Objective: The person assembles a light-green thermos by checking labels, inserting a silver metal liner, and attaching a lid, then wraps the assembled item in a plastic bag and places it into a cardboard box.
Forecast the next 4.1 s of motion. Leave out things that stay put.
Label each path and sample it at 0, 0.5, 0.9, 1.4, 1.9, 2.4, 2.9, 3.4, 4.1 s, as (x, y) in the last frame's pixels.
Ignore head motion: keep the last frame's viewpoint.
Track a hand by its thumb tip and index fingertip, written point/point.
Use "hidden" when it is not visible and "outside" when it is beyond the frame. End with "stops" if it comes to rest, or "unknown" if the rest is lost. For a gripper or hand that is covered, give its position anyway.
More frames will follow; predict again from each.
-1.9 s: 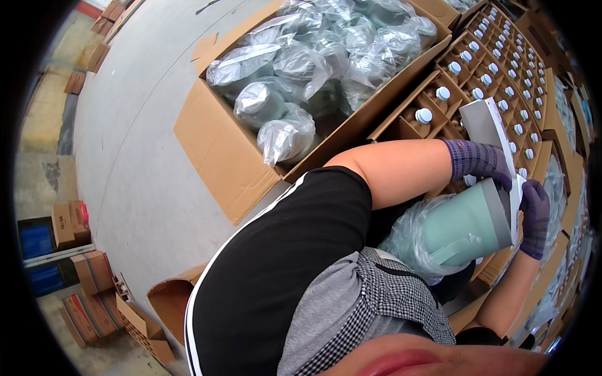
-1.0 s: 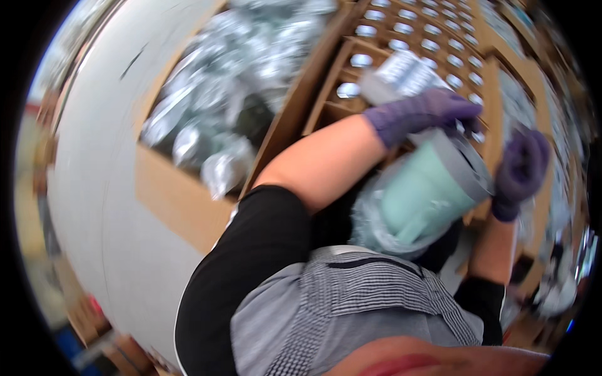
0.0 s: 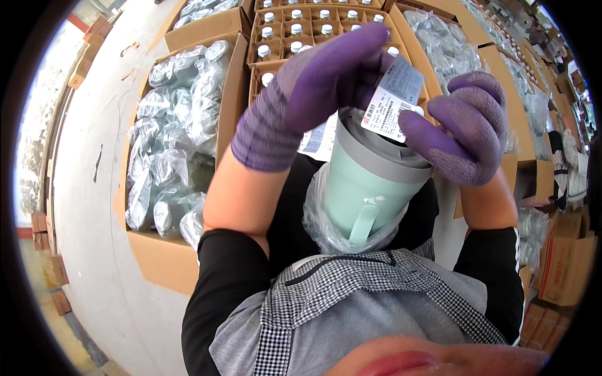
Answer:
light-green thermos body: (369, 188) (369, 188) (369, 188) (351, 181) (342, 179) stops
grey thermos base cap: (386, 146) (386, 146) (386, 146) (378, 127) hidden hidden hidden (355, 118) (360, 118)
barcode label sticker: (393, 99) (427, 110) (444, 143) (385, 171) (353, 164) (361, 161) (359, 159) (357, 153) (360, 152)
small metal blade: hidden hidden (483, 156) (430, 158) hidden hidden hidden hidden hidden
left hand: (351, 38)/(399, 64) (354, 71)/(358, 70) (384, 101)/(385, 94) (366, 121)/(361, 115) (355, 139)/(350, 109) (355, 151)/(352, 107) (353, 148)/(351, 106) (348, 147)/(352, 104) (351, 154)/(353, 103)
right hand: (414, 129)/(401, 123) (460, 78)/(439, 49) (445, 153)/(453, 118) (412, 159)/(404, 144) (373, 147)/(378, 142) (379, 146)/(381, 141) (373, 143)/(379, 138) (372, 141)/(394, 127) (366, 133)/(392, 112)

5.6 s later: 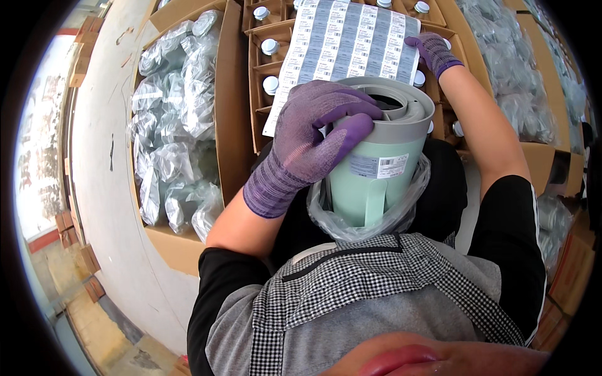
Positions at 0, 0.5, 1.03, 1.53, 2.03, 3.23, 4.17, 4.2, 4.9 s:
light-green thermos body: (373, 179) (380, 179) (380, 179) (361, 172) (368, 161) (396, 191) stops
grey thermos base cap: (386, 106) (398, 105) (398, 105) (361, 108) (381, 101) (400, 67) outside outside outside
sheet of labels: (346, 49) (371, 34) (379, 36) (371, 34) (383, 21) stops
left hand: (359, 126)/(373, 114) (287, 46)/(284, 45) (289, 61)/(278, 41) (328, 103)/(339, 107) (445, 201)/(448, 129) outside/(374, 18) (380, 28)/(354, 9) (385, 33)/(359, 7) (399, 51)/outside
right hand: (403, 39)/(411, 46) outside (431, 28)/(414, 23) (413, 51)/(418, 30) (410, 68)/(383, 68) (456, 72)/(426, 18) (374, 20)/outside (376, 15)/outside (384, 23)/outside

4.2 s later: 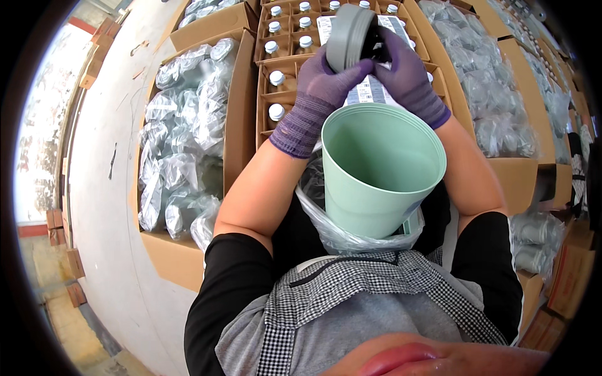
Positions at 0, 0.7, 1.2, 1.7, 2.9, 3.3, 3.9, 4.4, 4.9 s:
grey thermos base cap: (353, 39) (380, 38) (403, 95) hidden hidden (408, 103) (373, 52) (376, 108) (384, 108)
silver thermos liner: (277, 113) (277, 113) (281, 117) (304, 27) (374, 129) (373, 139) (366, 137) hidden hidden
left hand: (368, 66)/(351, 46) (380, 80)/(371, 38) (286, 117)/(280, 110) (291, 27)/outside (335, 143)/(379, 94) (360, 163)/(361, 107) (376, 43)/(365, 20) (328, 170)/(362, 101) (402, 134)/(383, 101)
right hand: (364, 52)/(366, 30) (370, 59)/(370, 25) (396, 99)/(410, 80) (406, 44)/(348, 50) (415, 154)/(403, 134) (414, 100)/(412, 80) (393, 49)/(383, 32) (447, 71)/(401, 56) (384, 89)/(365, 77)

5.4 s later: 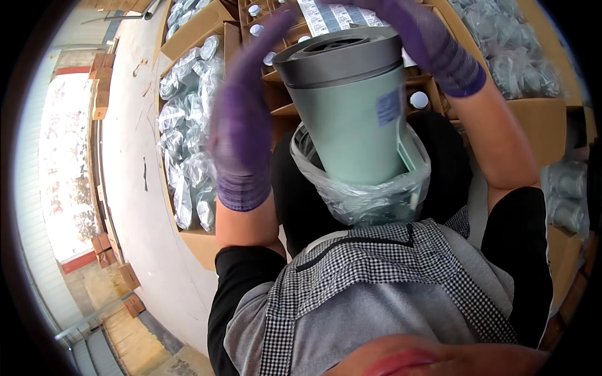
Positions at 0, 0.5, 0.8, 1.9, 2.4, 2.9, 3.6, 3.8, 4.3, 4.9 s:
light-green thermos body: (356, 132) (348, 139) (348, 140) (449, 210) (421, 203) (446, 228) (440, 230) (439, 245) (446, 225) (433, 237)
grey thermos base cap: (339, 55) (338, 55) (338, 59) (535, 198) (523, 213) (523, 273) (518, 242) (511, 271) (514, 234) (513, 262)
clear plastic bag: (365, 197) (365, 197) (365, 197) (396, 222) (380, 212) (388, 199) (409, 240) (404, 241) (412, 230) (392, 225)
left hand: (246, 78)/(290, 29) (311, 50)/(320, 17) (295, 43)/(312, 33) (406, 242)/(413, 160) (359, 258)/(380, 242) (375, 224)/(367, 213) (410, 228)/(417, 197) (400, 233)/(411, 200) (402, 222)/(411, 188) (381, 219)/(391, 185)
right hand: outside/(321, 1) (363, 32)/(325, 37) (364, 26)/(330, 28) (547, 237)/(522, 101) (537, 194)/(506, 172) (500, 306)/(543, 206) (537, 223)/(502, 187) (499, 293)/(531, 213) (524, 231)/(511, 172) (504, 285)/(529, 186)

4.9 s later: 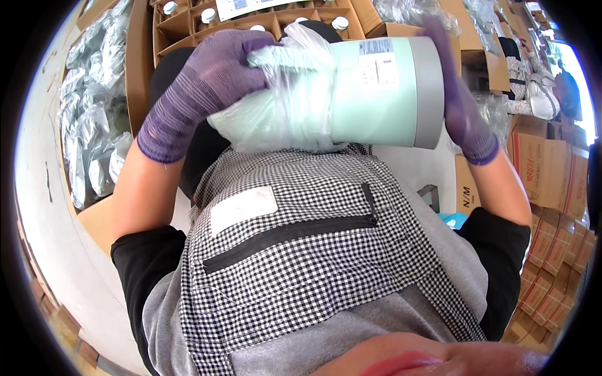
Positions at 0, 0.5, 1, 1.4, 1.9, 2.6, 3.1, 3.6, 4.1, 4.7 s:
light-green thermos body: (329, 94) (327, 101) (269, 28) (270, 109) (295, 122) (321, 87) (302, 98) (188, 55) (203, 88) (188, 61)
grey thermos base cap: (428, 92) (422, 99) outside (361, 100) (387, 128) (401, 65) (394, 79) outside outside hidden
clear plastic bag: (282, 99) (283, 106) (244, 89) (229, 113) (239, 117) (281, 102) (253, 114) (218, 96) (210, 114) (191, 80)
left hand: (268, 81)/(277, 53) (276, 79)/(279, 52) (240, 11)/(258, 9) (229, 109)/(231, 85) (231, 116)/(228, 89) (260, 127)/(245, 99) (242, 119)/(234, 94) (144, 85)/(156, 61) (135, 158)/(131, 79) unknown
right hand: (431, 107)/(415, 30) (417, 140)/(422, 33) outside (371, 202)/(327, 10) (388, 225)/(376, 64) (415, 73)/(410, 56) (408, 91)/(399, 51) (308, 73)/(302, 27) (287, 20)/outside unknown

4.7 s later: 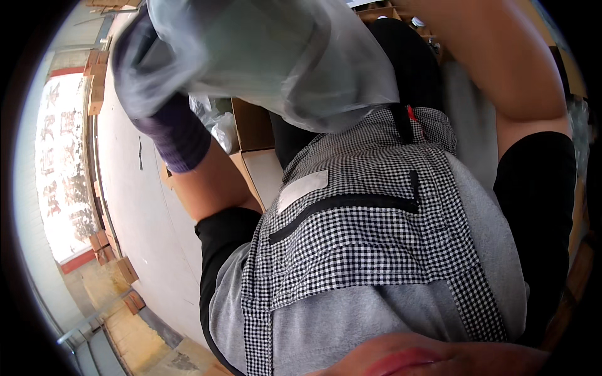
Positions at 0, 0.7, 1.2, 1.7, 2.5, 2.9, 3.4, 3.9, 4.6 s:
light-green thermos body: (273, 52) (287, 112) (277, 113) (287, 107) (276, 131) (266, 87) (307, 70) (431, 93) (241, 41)
grey thermos base cap: hidden hidden hidden hidden hidden (176, 90) (350, 27) (532, 59) (145, 124)
clear plastic bag: (277, 66) (287, 109) (277, 113) (291, 108) (276, 131) (254, 90) (307, 70) (456, 83) (263, 34)
left hand: (145, 63)/(130, 37) (190, 147)/(203, 131) (194, 172)/(198, 156) (218, 163)/(203, 155) (167, 200)/(149, 205) (121, 112)/(121, 99) (131, 25)/outside (352, 120)/(363, 150) (206, 113)/(196, 104)
right hand: outside (377, 82)/(357, 62) (357, 70)/(343, 75) (380, 93)/(367, 88) (405, 106)/(386, 93) (366, 92)/(352, 63) outside (543, 97)/(571, 90) outside

